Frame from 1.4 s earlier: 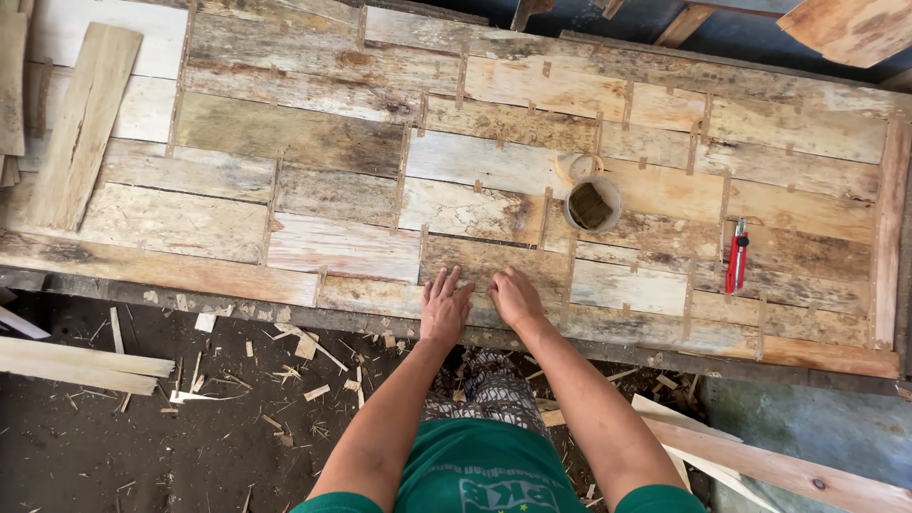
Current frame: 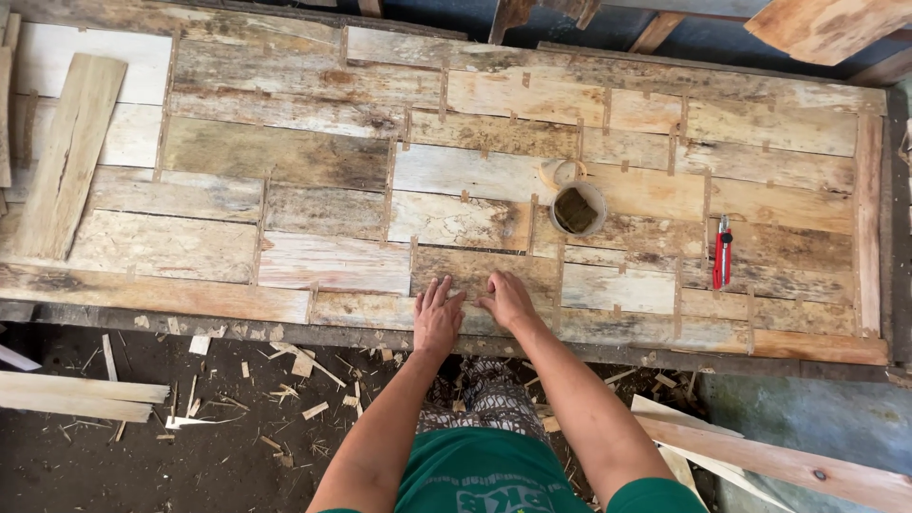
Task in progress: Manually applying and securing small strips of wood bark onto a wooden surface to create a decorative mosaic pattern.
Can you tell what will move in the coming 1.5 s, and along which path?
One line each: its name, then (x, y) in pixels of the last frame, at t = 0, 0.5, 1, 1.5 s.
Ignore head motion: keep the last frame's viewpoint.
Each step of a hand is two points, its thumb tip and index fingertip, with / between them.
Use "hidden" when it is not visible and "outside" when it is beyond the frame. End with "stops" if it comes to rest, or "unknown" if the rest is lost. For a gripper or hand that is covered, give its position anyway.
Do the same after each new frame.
right hand: (474, 301)/(492, 290) (485, 279)/(491, 258) (471, 337)/(486, 292) (471, 331)/(485, 290)

